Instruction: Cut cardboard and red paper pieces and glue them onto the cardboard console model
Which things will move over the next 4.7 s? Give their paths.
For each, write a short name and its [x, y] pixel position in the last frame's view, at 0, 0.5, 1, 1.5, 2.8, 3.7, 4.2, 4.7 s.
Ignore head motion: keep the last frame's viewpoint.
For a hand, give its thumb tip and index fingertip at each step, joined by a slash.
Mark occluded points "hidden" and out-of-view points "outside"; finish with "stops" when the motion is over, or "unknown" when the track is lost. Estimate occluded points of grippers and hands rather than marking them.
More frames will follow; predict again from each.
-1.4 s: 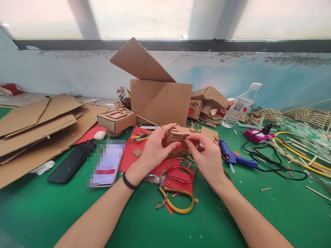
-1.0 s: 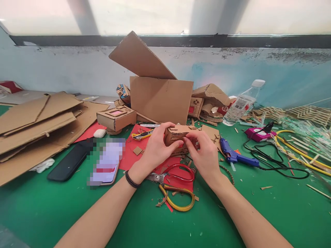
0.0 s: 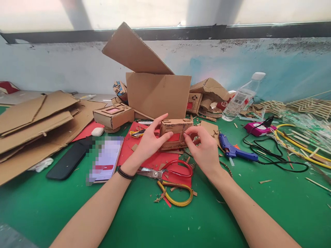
cardboard console model: [176, 134] [164, 125] [163, 125] [162, 125] [171, 132] [172, 132] [160, 122] [165, 124]
left hand: [172, 133]/[169, 115] [162, 125]/[154, 111] [161, 130]/[152, 113] [164, 132]/[150, 110] [166, 130]/[160, 115] [168, 128]/[162, 115] [158, 123]/[148, 110] [161, 132]/[156, 117]
right hand: [187, 135]/[186, 136] [183, 140]/[182, 140] [179, 148]/[177, 150] [178, 149]/[177, 151] [181, 141]/[177, 133] [181, 143]/[174, 137] [182, 141]/[178, 133] [182, 147]/[183, 147]

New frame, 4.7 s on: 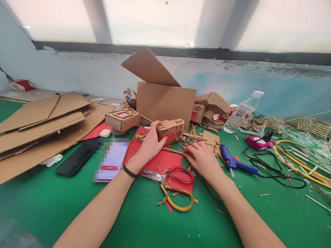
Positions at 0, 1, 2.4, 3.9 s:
scissors with red and yellow handles: [168, 183] [175, 184] [156, 180] [153, 179]
large red paper sheet: [159, 161] [159, 161] [177, 161] [164, 161]
left hand: [166, 138]/[162, 123] [182, 191]/[190, 166] [173, 154]/[170, 157] [139, 166]/[143, 162]
right hand: [185, 154]/[186, 154] [191, 175]/[188, 174] [197, 159]/[197, 163] [158, 191]/[158, 180]

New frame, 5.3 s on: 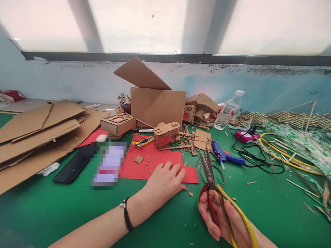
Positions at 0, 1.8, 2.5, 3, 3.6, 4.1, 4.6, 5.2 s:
scissors with red and yellow handles: [215, 194] hidden [192, 153] [192, 161] [189, 161] [189, 163] stops
large red paper sheet: [154, 163] [151, 158] [143, 158] [146, 157] [145, 155] stops
left hand: [183, 185]/[180, 173] [176, 166]/[184, 161] [161, 156]/[159, 158] [163, 158]/[162, 158] [163, 157]/[164, 158] [163, 157]/[164, 158] [169, 161]/[169, 158] [166, 160]/[168, 158]

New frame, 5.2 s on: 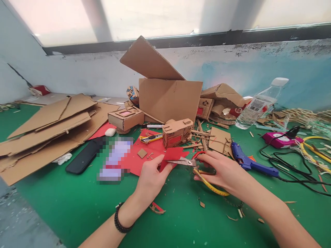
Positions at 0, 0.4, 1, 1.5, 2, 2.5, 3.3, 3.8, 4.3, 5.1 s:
scissors with red and yellow handles: [199, 167] [199, 167] [199, 167] [201, 168] [204, 160] [210, 155] [204, 157] [193, 146] [197, 147] [191, 141]
large red paper sheet: [148, 155] [148, 155] [149, 155] [148, 156] [151, 157] [171, 168] [165, 171] stops
small red paper piece: hidden hidden hidden hidden [176, 156] hidden hidden [178, 152] [182, 149] [180, 143]
left hand: [174, 162]/[176, 158] [176, 162]/[178, 158] [177, 163]/[178, 158] [178, 163]/[177, 160] [178, 165]/[178, 168] [175, 163]/[170, 153] [162, 152]/[161, 146] [178, 149]/[179, 141] [179, 148]/[175, 150] [175, 148]/[165, 125]
right hand: [195, 175]/[195, 163] [195, 175]/[193, 162] [196, 173]/[196, 165] [199, 172]/[200, 169] [201, 164]/[206, 163] [207, 158]/[209, 155] [195, 163]/[201, 160] [180, 152]/[189, 148] [186, 148]/[195, 149] [187, 146]/[191, 143]

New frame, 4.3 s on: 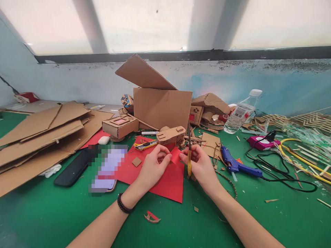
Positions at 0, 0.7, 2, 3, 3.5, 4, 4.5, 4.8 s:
cardboard console model: [171, 136] [171, 141] [170, 141] [170, 142] [169, 142] [171, 143] [173, 144] [173, 145]
scissors with red and yellow handles: [189, 153] [184, 147] [181, 141] [201, 141] [200, 147] [195, 151] [193, 154] [193, 154]
small red paper piece: [175, 156] [174, 150] [171, 142] [167, 141] [167, 142] [168, 144] [170, 148] [170, 148]
left hand: [173, 154]/[170, 156] [169, 155]/[159, 132] [168, 148]/[159, 129] [165, 144]/[157, 128] [164, 146]/[156, 128] [163, 147]/[158, 128] [164, 150]/[160, 128] [165, 151]/[161, 128]
right hand: [179, 154]/[188, 154] [181, 152]/[184, 149] [178, 144]/[182, 141] [191, 144]/[198, 142] [196, 153]/[201, 149] [191, 156]/[194, 150] [190, 161]/[193, 156] [189, 162]/[196, 157]

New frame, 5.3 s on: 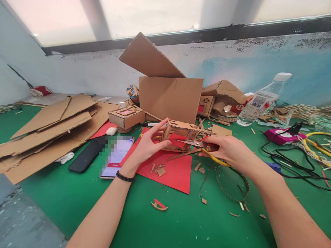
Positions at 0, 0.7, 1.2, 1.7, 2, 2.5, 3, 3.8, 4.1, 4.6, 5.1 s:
scissors with red and yellow handles: [203, 147] [202, 146] [201, 147] [198, 159] [188, 165] [178, 164] stops
left hand: [172, 142]/[168, 119] [172, 143]/[168, 119] [172, 143]/[168, 119] [171, 141]/[167, 119] [167, 134]/[162, 117] [174, 137]/[163, 119] [171, 137]/[163, 122] [171, 135]/[164, 124] [169, 134]/[165, 124] [171, 134]/[165, 125] [168, 134]/[160, 124]
right hand: [199, 151]/[205, 149] [199, 152]/[207, 151] [197, 152]/[203, 150] [202, 162]/[199, 162] [195, 161]/[192, 161] [186, 147]/[178, 137] [182, 148]/[175, 137] [185, 148]/[176, 138] [185, 147]/[177, 136] [181, 149]/[173, 136] [214, 135]/[213, 134]

